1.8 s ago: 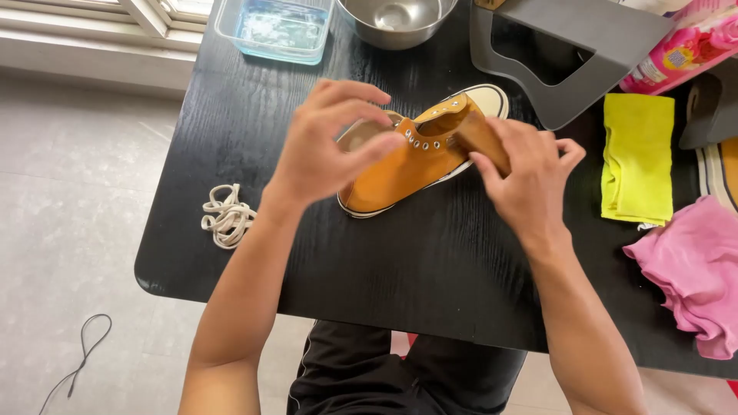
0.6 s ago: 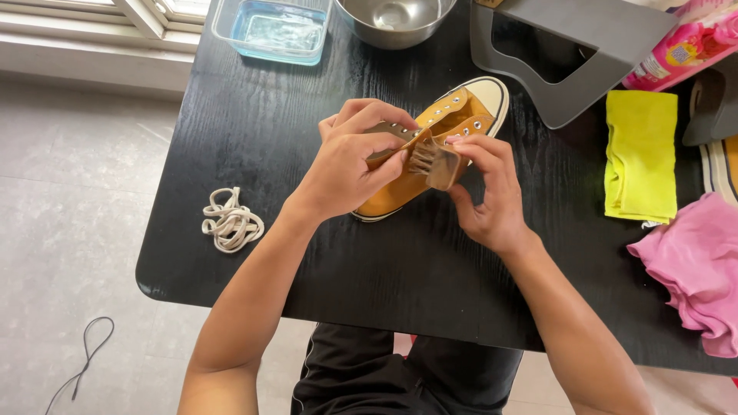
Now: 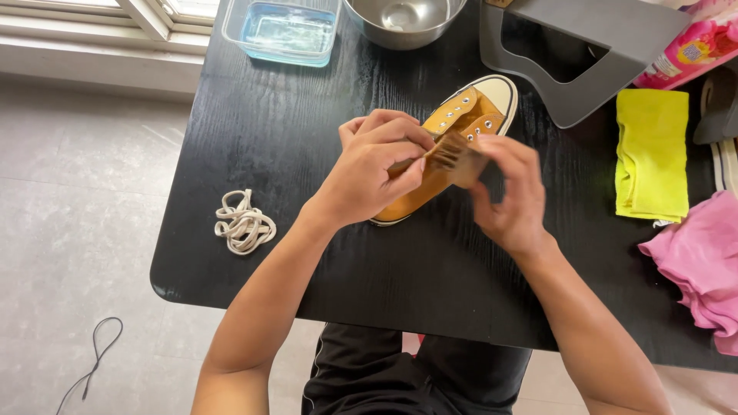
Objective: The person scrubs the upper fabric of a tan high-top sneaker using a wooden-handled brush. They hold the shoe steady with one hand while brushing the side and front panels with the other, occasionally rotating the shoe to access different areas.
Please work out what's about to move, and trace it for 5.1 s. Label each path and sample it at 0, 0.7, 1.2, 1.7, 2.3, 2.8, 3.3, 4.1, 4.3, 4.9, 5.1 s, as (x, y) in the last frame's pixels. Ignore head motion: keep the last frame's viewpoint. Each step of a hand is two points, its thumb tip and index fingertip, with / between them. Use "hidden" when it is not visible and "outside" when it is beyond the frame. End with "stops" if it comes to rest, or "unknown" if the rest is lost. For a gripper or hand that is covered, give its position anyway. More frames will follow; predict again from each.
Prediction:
wooden scrub brush: (461, 160) (469, 147) (469, 144) (467, 138) (473, 146) (470, 144) (485, 142) (417, 181) (426, 166) (404, 200) (446, 153)
left hand: (424, 160)/(424, 166) (418, 153)/(421, 162) (416, 153)/(419, 160) (413, 151)/(416, 158) (416, 152)/(419, 159) (413, 151)/(415, 159) (408, 178)/(407, 143) (376, 174)/(391, 165) (372, 176)/(396, 168) (372, 170)/(391, 166) (360, 163)/(399, 170)
right hand: (462, 181)/(483, 142) (477, 165)/(475, 131) (480, 161)/(477, 125) (485, 156)/(479, 121) (480, 165)/(472, 130) (474, 163)/(474, 125) (493, 166)/(486, 125) (418, 194)/(429, 164) (416, 188)/(439, 153) (402, 217)/(404, 186) (435, 170)/(463, 131)

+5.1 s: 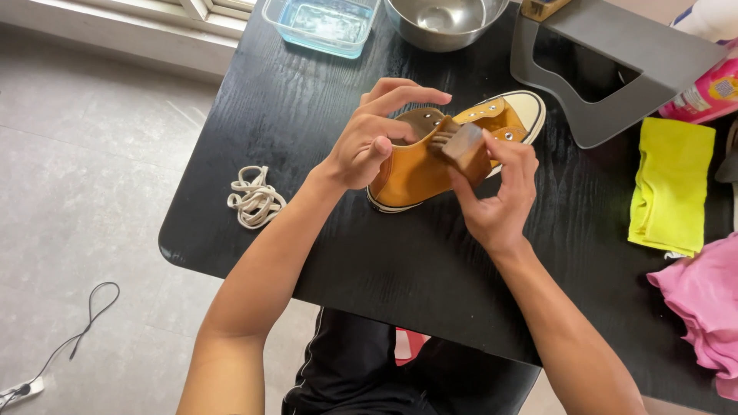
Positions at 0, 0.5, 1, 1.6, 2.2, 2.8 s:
tan high-top sneaker: (447, 150) (445, 150) (431, 148) (437, 155) (451, 153) (448, 155)
wooden scrub brush: (465, 152) (439, 179) (380, 186) (471, 193) (523, 147) (537, 149)
left hand: (380, 145)/(416, 162) (365, 104)/(382, 153) (338, 92)/(376, 170) (354, 97)/(430, 151) (413, 231)/(447, 134) (432, 182)/(447, 163)
right hand: (451, 168)/(485, 132) (443, 183)/(450, 167) (388, 197)/(375, 181) (465, 194)/(490, 177) (499, 156)/(552, 118) (521, 156)/(565, 126)

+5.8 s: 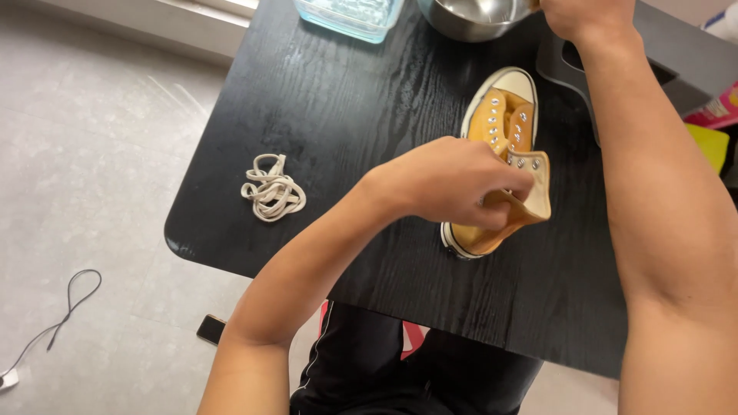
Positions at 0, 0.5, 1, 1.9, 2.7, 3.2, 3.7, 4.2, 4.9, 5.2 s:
tan high-top sneaker: (498, 164) (507, 163) (510, 154) (518, 151) (518, 149) stops
wooden scrub brush: hidden hidden (581, 56) (541, 236) (527, 239) (543, 228) (539, 232) (530, 234) (519, 237) (538, 220)
left hand: (497, 210)/(508, 200) (501, 202)/(513, 203) (500, 192)/(508, 188) (514, 182)/(522, 188) (510, 187)/(515, 188) (508, 182)/(515, 183) stops

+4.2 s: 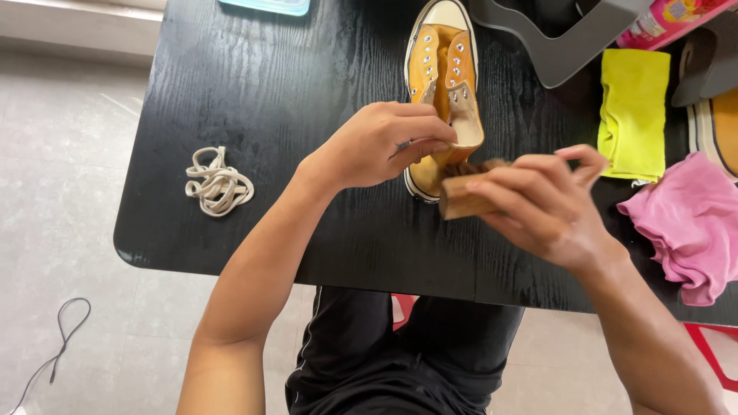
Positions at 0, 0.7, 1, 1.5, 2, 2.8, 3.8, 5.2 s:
tan high-top sneaker: (445, 103) (443, 100) (444, 101) (445, 101) (445, 102) (444, 103) (441, 99) (425, 104)
wooden scrub brush: (475, 193) (463, 197) (478, 177) (467, 189) (458, 195) (468, 201) (459, 189) (404, 195)
left hand: (443, 145)/(451, 143) (440, 144)/(452, 150) (439, 142)/(451, 146) (442, 136)/(454, 147) (442, 136)/(454, 148) (442, 136)/(455, 146) (436, 136)/(452, 146) (389, 121)/(376, 141)
right hand: (476, 200)/(474, 186) (459, 201)/(457, 184) (477, 186)/(485, 174) (472, 199)/(464, 184) (461, 206)/(452, 193) (477, 212)/(469, 200) (464, 204)/(458, 187) (407, 198)/(397, 187)

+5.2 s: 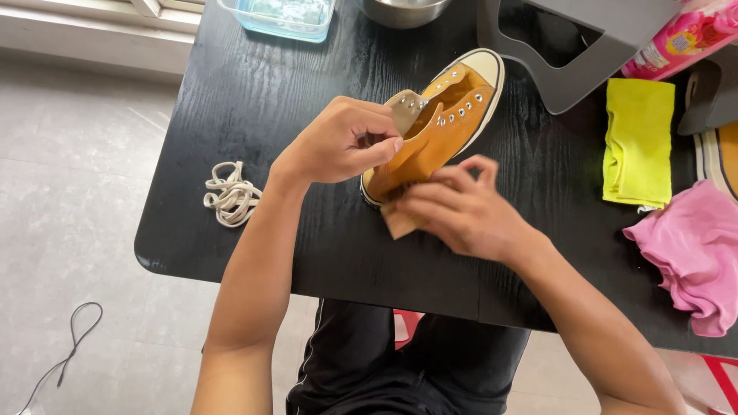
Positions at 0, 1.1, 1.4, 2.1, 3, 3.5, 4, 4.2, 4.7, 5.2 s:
tan high-top sneaker: (432, 128) (429, 126) (427, 124) (422, 127) (419, 120) stops
wooden scrub brush: (411, 212) (392, 213) (431, 154) (385, 204) (393, 144) (401, 146) (396, 149) (373, 187) (380, 189) (402, 168)
left hand: (398, 142)/(385, 161) (392, 136)/(383, 151) (393, 134)/(388, 147) (356, 177)/(388, 95) (368, 114)/(393, 93) (358, 129)/(393, 93) (358, 128)/(393, 86) (358, 128)/(393, 85) (360, 133)/(394, 87) (360, 134)/(393, 86)
right hand: (414, 215)/(405, 204) (395, 220)/(384, 211) (421, 176)/(432, 147) (398, 203)/(383, 196) (394, 155)/(401, 134) (397, 167)/(411, 137) (400, 167)/(406, 142) (382, 200)/(371, 181) (389, 210)/(386, 179) (408, 188)/(411, 153)

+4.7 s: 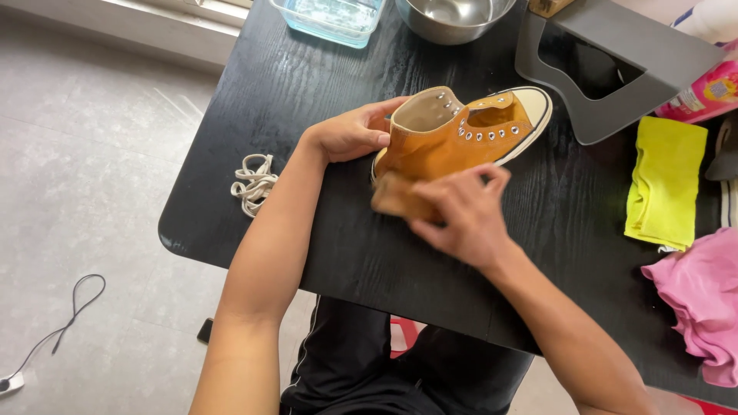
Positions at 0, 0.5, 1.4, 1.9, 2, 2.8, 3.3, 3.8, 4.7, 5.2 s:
wooden scrub brush: (406, 197) (430, 179) (446, 170) (446, 173) (445, 173) (443, 175) (430, 184) (429, 184) (429, 184) (445, 167)
left hand: (395, 140)/(432, 100) (395, 141)/(430, 99) (398, 148)/(436, 93) stops
right hand: (411, 218)/(414, 188) (432, 199)/(442, 165) (441, 188)/(457, 156) (444, 191)/(456, 160) (443, 192)/(456, 161) (445, 187)/(453, 160) (436, 184)/(438, 169) (437, 183)/(438, 169) (436, 185)/(438, 170) (442, 180)/(458, 158)

